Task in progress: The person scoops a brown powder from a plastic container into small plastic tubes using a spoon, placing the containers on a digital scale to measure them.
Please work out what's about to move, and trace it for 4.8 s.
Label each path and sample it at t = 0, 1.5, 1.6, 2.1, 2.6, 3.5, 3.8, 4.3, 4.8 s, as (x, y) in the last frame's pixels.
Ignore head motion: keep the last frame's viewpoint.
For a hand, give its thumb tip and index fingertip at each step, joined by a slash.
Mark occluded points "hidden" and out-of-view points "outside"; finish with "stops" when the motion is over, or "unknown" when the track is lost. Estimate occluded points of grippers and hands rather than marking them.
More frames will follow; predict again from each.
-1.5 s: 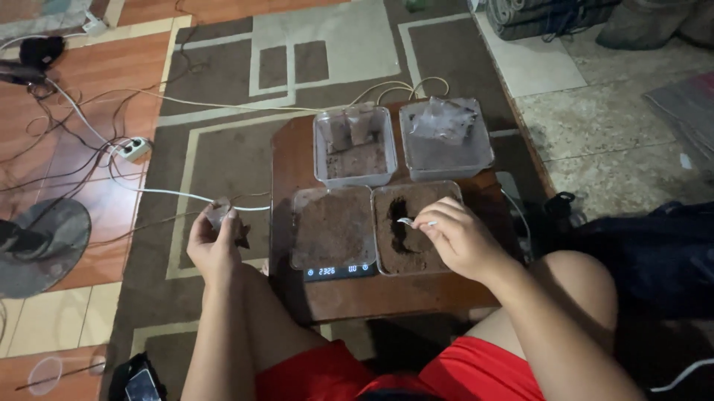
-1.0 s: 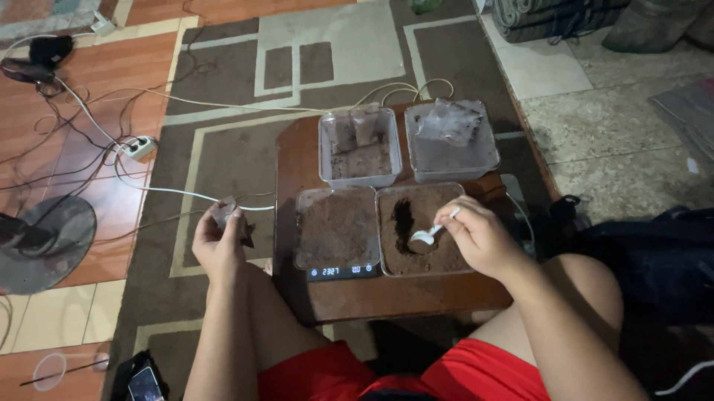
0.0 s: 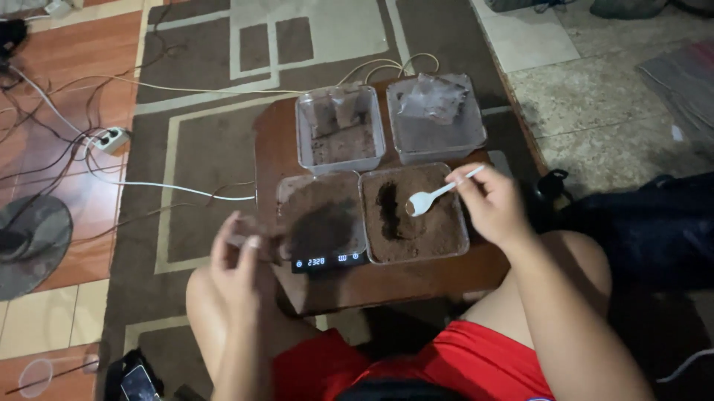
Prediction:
white plastic spoon: (441, 190) (429, 202) (444, 196) (423, 203) (425, 205) (446, 189) (435, 210) (439, 194) (451, 200)
small clear plastic tube pouch: (252, 236) (368, 214) (365, 211) (368, 214) (371, 213) (369, 214) (370, 213) (369, 213) (364, 210)
left hand: (261, 239)/(236, 215) (380, 225)/(361, 192) (377, 221)/(359, 191) (379, 223)/(367, 193) (380, 223)/(370, 193) (376, 223)/(366, 193) (377, 223)/(367, 193) (376, 222)/(366, 194) (374, 220)/(361, 190)
right hand: (459, 179)/(451, 183) (442, 192)/(434, 197) (465, 185)/(454, 189) (455, 192)/(447, 201) (437, 192)/(430, 200) (481, 184)/(468, 191) (446, 199)/(441, 206) (477, 181)/(465, 184) (474, 186)/(463, 195)

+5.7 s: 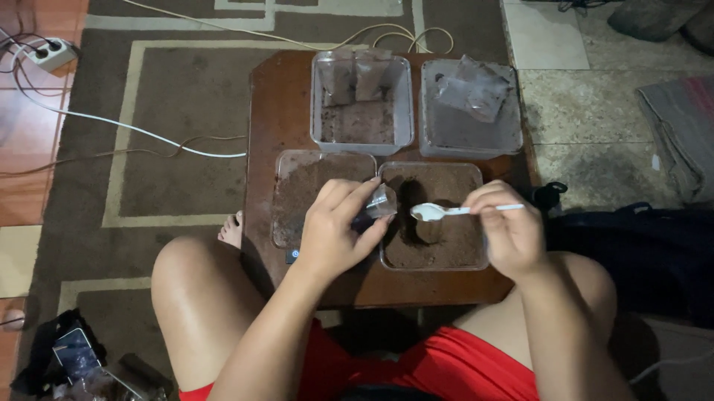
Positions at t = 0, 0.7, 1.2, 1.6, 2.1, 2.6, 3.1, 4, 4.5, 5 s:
white plastic spoon: (460, 211) (447, 235) (453, 232) (456, 229) (457, 228) (456, 226) (444, 201) (450, 199) (451, 215) (459, 211)
right hand: (485, 206)/(468, 214) (458, 232)/(453, 237) (463, 229)/(460, 231) (465, 225)/(463, 227) (467, 224)/(462, 225) (464, 221)/(460, 224) (453, 203)/(446, 207) (457, 199)/(449, 202) (456, 209)/(446, 209) (464, 205)/(455, 203)

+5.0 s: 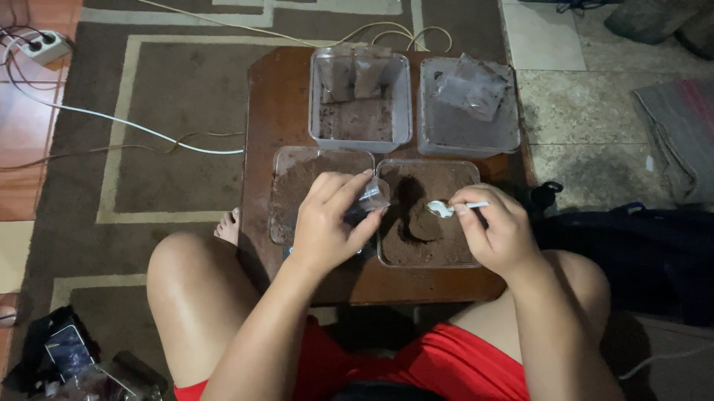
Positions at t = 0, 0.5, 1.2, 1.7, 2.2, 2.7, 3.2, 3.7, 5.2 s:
white plastic spoon: (454, 208) (439, 202) (427, 203) (427, 211) (454, 225) (459, 198) (462, 195) (476, 197) (476, 200)
small clear plastic tube pouch: (371, 197) (372, 197) (372, 198) (373, 199) (373, 199) (375, 202) (381, 207) (382, 205) (377, 216)
left hand: (380, 208)/(371, 171) (381, 207)/(371, 173) (381, 211)/(372, 174) (382, 210)/(372, 175) (382, 211)/(373, 174) (383, 212)/(377, 178) (386, 220)/(384, 184) (388, 218)/(384, 181) (391, 231)/(379, 188)
right hand: (459, 202)/(450, 200) (447, 201)/(440, 202) (434, 206)/(425, 208) (434, 214)/(425, 217) (462, 221)/(459, 225) (468, 191)/(465, 186) (491, 186)/(487, 181) (487, 193)/(485, 188) (490, 196)/(488, 193)

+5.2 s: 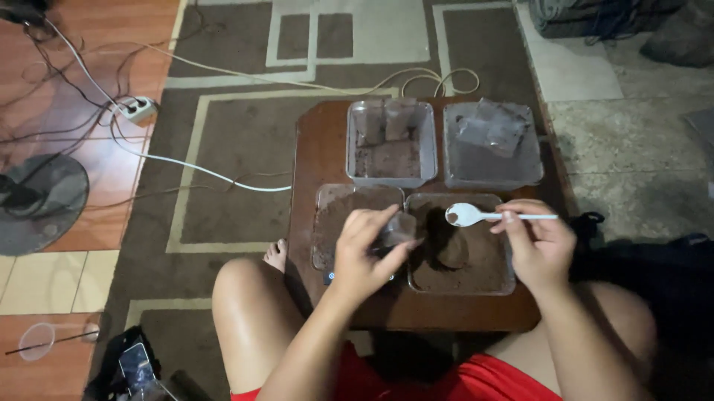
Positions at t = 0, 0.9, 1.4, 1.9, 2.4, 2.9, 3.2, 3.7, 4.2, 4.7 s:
white plastic spoon: (493, 216) (466, 243) (466, 248) (457, 231) (467, 232) (463, 234) (469, 232) (468, 230) (469, 233) (464, 233)
small clear plastic tube pouch: (397, 231) (297, 238) (313, 233) (301, 230) (303, 230) (313, 229) stops
left hand: (410, 244)/(397, 207) (316, 239)/(296, 215) (328, 240)/(308, 213) (317, 235)/(297, 214) (320, 237)/(303, 215) (324, 235)/(308, 212) (334, 235)/(314, 213) stops
right hand: (506, 212)/(505, 209) (473, 238)/(471, 236) (473, 242)/(469, 241) (462, 233)/(457, 234) (469, 235)/(465, 236) (464, 244)/(464, 239) (474, 231)/(467, 230) (474, 233)/(466, 232) (473, 234)/(465, 234) (465, 239)/(460, 237)

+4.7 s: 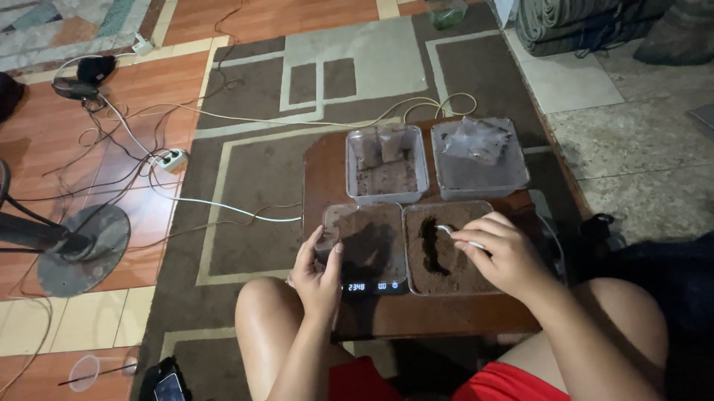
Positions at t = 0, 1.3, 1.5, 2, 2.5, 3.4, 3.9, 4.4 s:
white plastic spoon: (457, 235) (489, 216) (475, 229) (490, 213) (476, 224) (460, 238) (490, 213) (484, 214)
small clear plastic tube pouch: (326, 244) (415, 233) (424, 232) (407, 234) (409, 238) (412, 230) (418, 236) (404, 231)
left hand: (340, 245)/(323, 226) (431, 250)/(414, 213) (439, 250)/(421, 212) (423, 248)/(402, 215) (426, 253)/(405, 218) (427, 246)/(407, 212) (430, 252)/(413, 217) (420, 245)/(400, 213)
right hand: (459, 240)/(454, 239) (524, 202)/(508, 201) (490, 230)/(480, 234) (511, 208)/(498, 212) (486, 217)/(480, 219) (464, 236)/(461, 234) (518, 202)/(505, 201) (494, 212)/(489, 215)

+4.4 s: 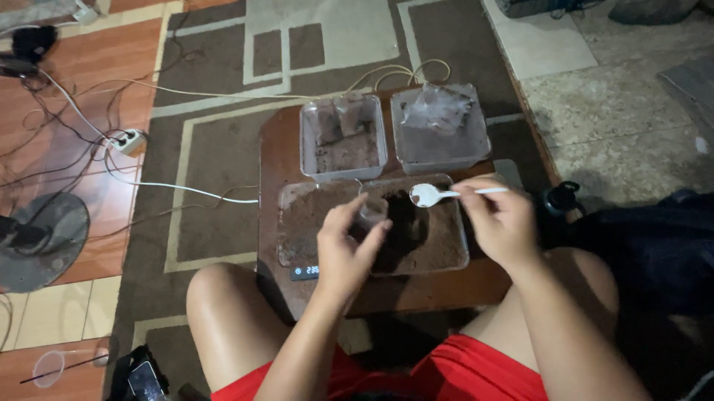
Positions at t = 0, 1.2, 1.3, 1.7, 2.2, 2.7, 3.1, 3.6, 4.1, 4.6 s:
white plastic spoon: (452, 194) (432, 218) (455, 205) (456, 197) (448, 198) (445, 202) (445, 202) (445, 197) stops
small clear plastic tube pouch: (370, 214) (384, 220) (384, 219) (351, 221) (291, 235) (270, 228) (268, 231) (275, 228) stops
left hand: (388, 228)/(366, 196) (396, 235)/(381, 200) (396, 234)/(381, 199) (365, 240)/(354, 202) (285, 241)/(293, 227) (279, 232)/(266, 211) (285, 231)/(263, 217) (296, 233)/(266, 215) stops
right hand: (462, 192)/(457, 195) (448, 221)/(439, 223) (476, 201)/(463, 204) (477, 194)/(466, 191) (465, 194)/(456, 191) (459, 194)/(451, 198) (458, 193)/(451, 198) (457, 190)/(451, 193) stops

